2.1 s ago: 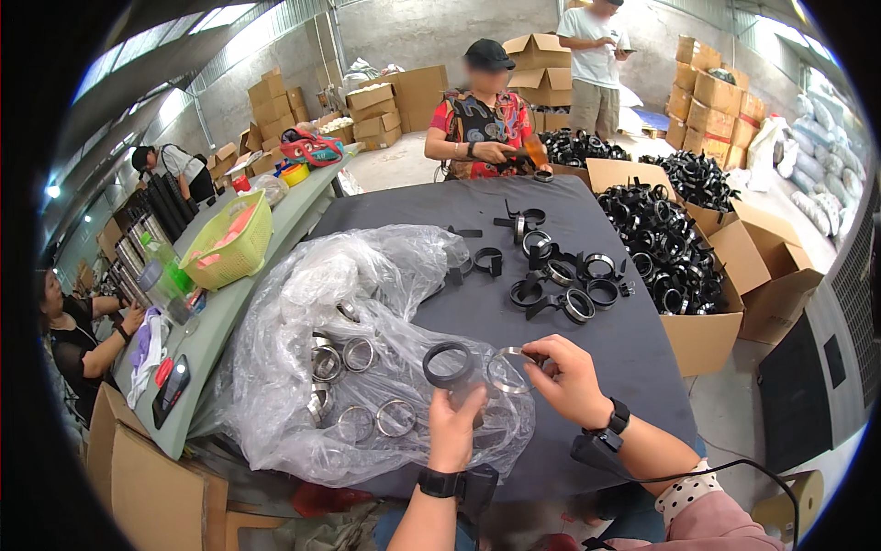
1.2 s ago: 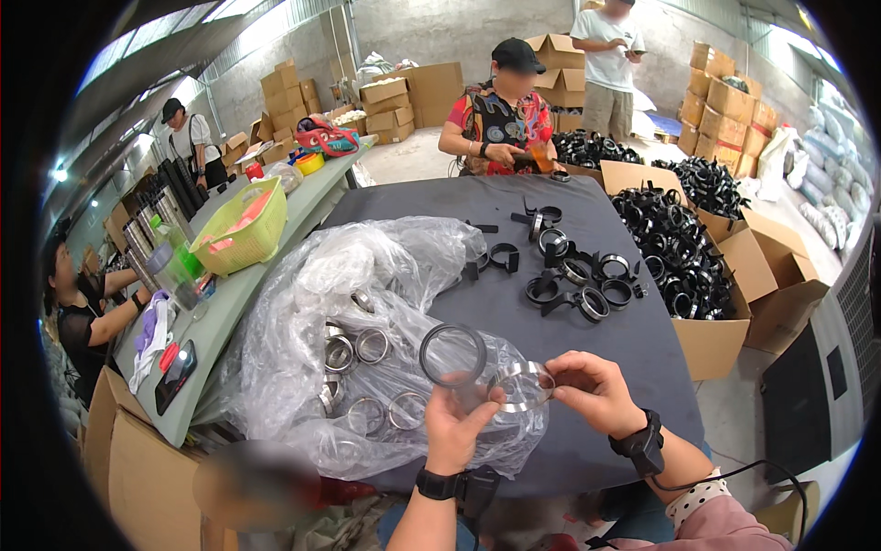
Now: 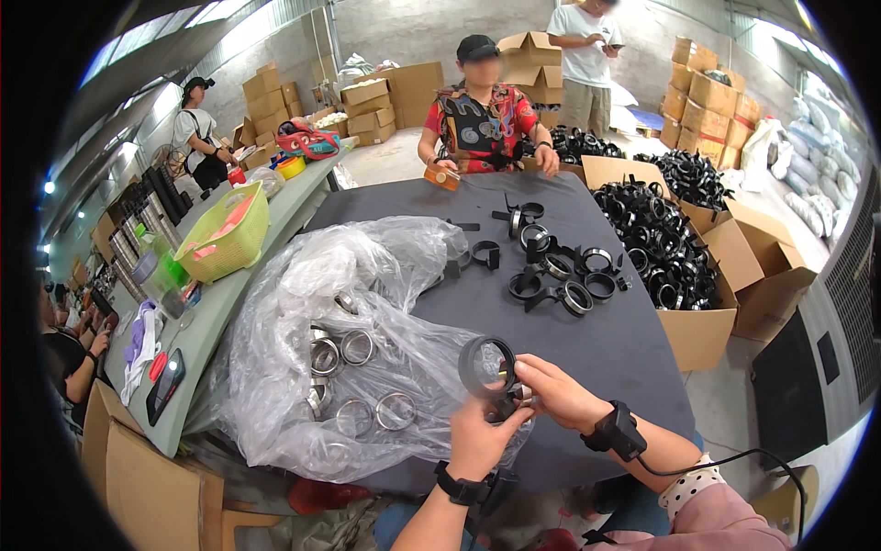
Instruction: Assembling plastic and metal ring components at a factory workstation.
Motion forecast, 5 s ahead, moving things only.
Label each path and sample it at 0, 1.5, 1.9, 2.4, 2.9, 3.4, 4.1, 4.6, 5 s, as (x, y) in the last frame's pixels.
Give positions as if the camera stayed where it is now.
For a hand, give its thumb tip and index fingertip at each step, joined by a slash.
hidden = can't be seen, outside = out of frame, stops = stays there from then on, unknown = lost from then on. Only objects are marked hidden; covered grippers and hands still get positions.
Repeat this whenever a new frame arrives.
black plastic ring with handle: (486, 366) (516, 385) (518, 394) (534, 415) (534, 419) (533, 422) (531, 420) (563, 299) hidden
silver metal ring: (516, 391) (522, 384) (522, 392) (536, 414) (537, 418) (536, 421) (534, 418) (570, 294) hidden
left hand: (526, 408)/(505, 383) (525, 416)/(515, 401) (531, 420)/(518, 408) (540, 437)/(526, 436) (540, 438)/(525, 440) (539, 440)/(527, 444) (539, 438)/(528, 436) (492, 439)/(471, 414) (499, 453)/(480, 433)
right hand: (518, 366)/(503, 365) (527, 410)/(512, 356) (531, 416)/(513, 367) (542, 420)/(531, 388) (542, 427)/(530, 393) (542, 430)/(530, 397) (538, 436)/(525, 396) (562, 320)/(569, 288) (493, 264)/(491, 241)

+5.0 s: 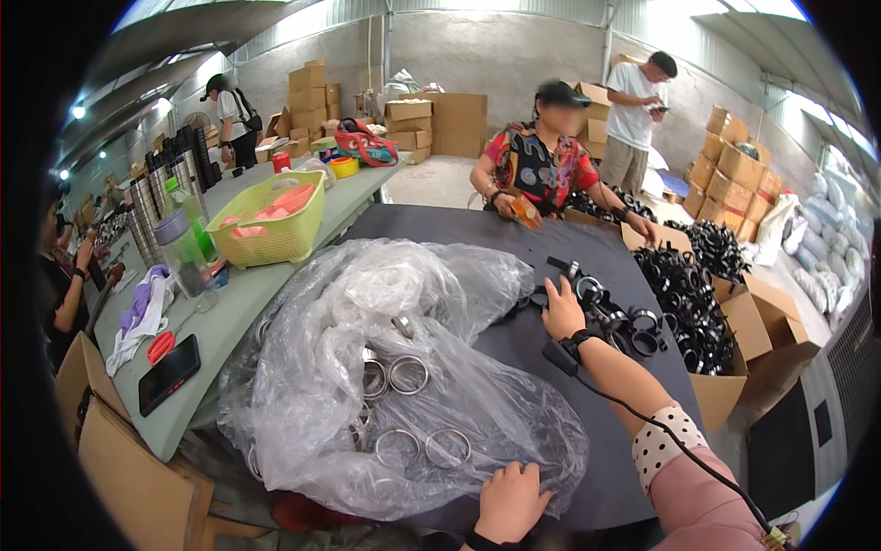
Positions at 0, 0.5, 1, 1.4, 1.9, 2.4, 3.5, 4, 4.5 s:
black plastic ring with handle: (542, 296) (549, 346) (526, 426) (399, 408) (556, 421) (558, 425) (582, 438) (583, 442) (586, 445)
silver metal ring: (447, 448) (447, 448) (447, 448) (455, 444) (614, 447) (608, 462) (588, 434) stops
left hand: (547, 495)/(530, 475) (571, 468)/(549, 444) (558, 464)/(538, 443) (431, 447)/(434, 440) (564, 456)/(548, 447) (566, 459)/(549, 450) (576, 467)/(559, 459) (577, 472)/(559, 463) (580, 474)/(566, 458)
right hand: (547, 311)/(549, 288) (605, 356)/(601, 351) (534, 435)/(526, 421) (464, 456)/(454, 413) (610, 455)/(605, 438) (598, 477)/(600, 445) (583, 451)/(573, 411) (589, 428)/(567, 416) (592, 448)/(578, 417)

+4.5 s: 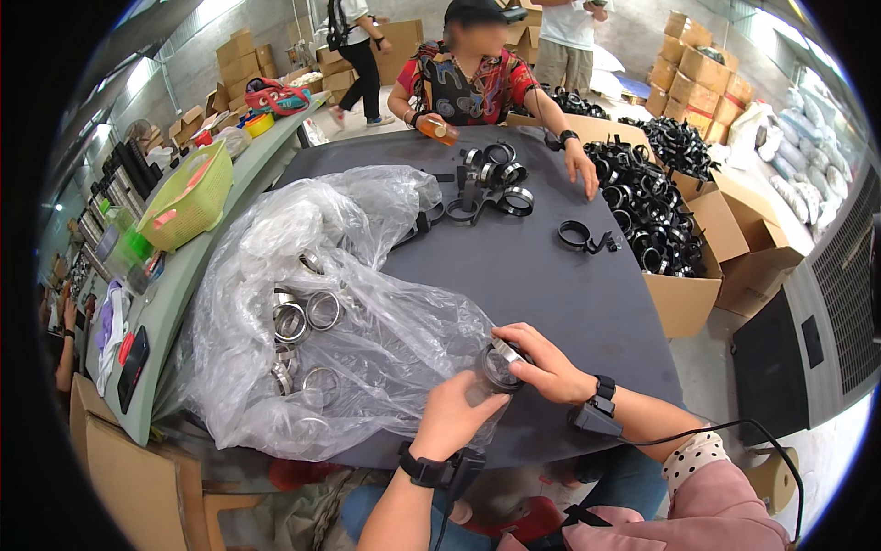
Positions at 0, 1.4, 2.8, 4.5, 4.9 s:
black plastic ring with handle: (504, 365) (506, 374) (513, 394) (513, 247) hidden
silver metal ring: (505, 360) (511, 370) (515, 390) (512, 250) hidden
left hand: (504, 399)/(490, 381) (507, 406)/(493, 386) (515, 411)/(499, 406) (469, 356)/(460, 349) (436, 340)/(437, 337)
right hand: (512, 369)/(496, 333) (524, 398)/(497, 346) (516, 413)/(501, 369) (522, 301)/(519, 270) (506, 361)/(498, 344)

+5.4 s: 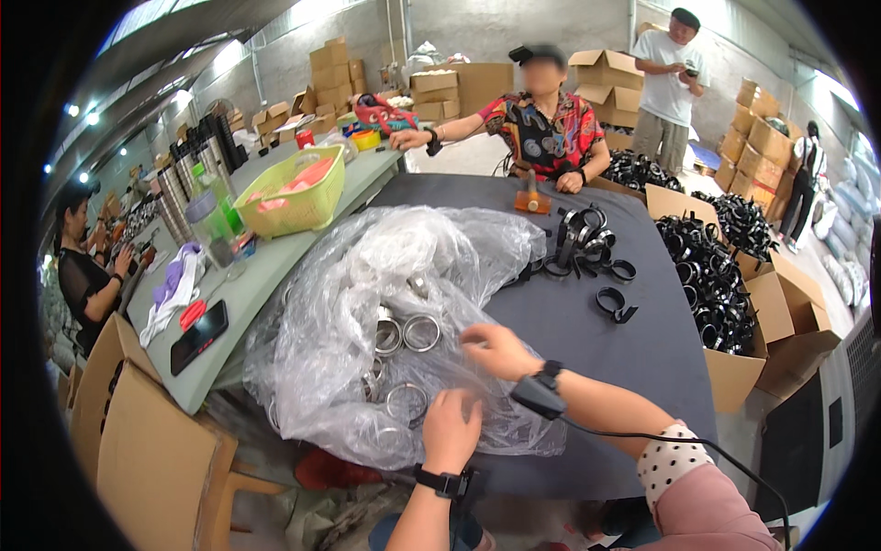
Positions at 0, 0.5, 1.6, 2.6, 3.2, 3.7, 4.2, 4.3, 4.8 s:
silver metal ring: (421, 333) (428, 332) (566, 381) (529, 387) stops
silver metal ring: hidden hidden (531, 389) (518, 411) (516, 407) (518, 408) (517, 404) (516, 403) (526, 397)
black plastic ring with handle: (529, 269) (529, 269) (529, 269) (529, 269) (529, 269) (543, 262) (579, 280) (583, 275) (582, 291)
left hand: (478, 403)/(469, 398) (465, 405)/(462, 396) (560, 396)/(554, 377) (518, 424)/(505, 394) (499, 410)/(484, 395) (499, 411)/(487, 397) (525, 407)/(512, 393) (528, 406)/(515, 391) (541, 401)/(531, 385)
right hand: (470, 349)/(465, 338) (443, 350)/(440, 341) (570, 417)/(567, 396) (561, 361)/(559, 357) (557, 324)/(553, 320) (546, 290)/(538, 269) (592, 297)/(596, 293) (601, 293)/(603, 290) (604, 317)/(603, 314)

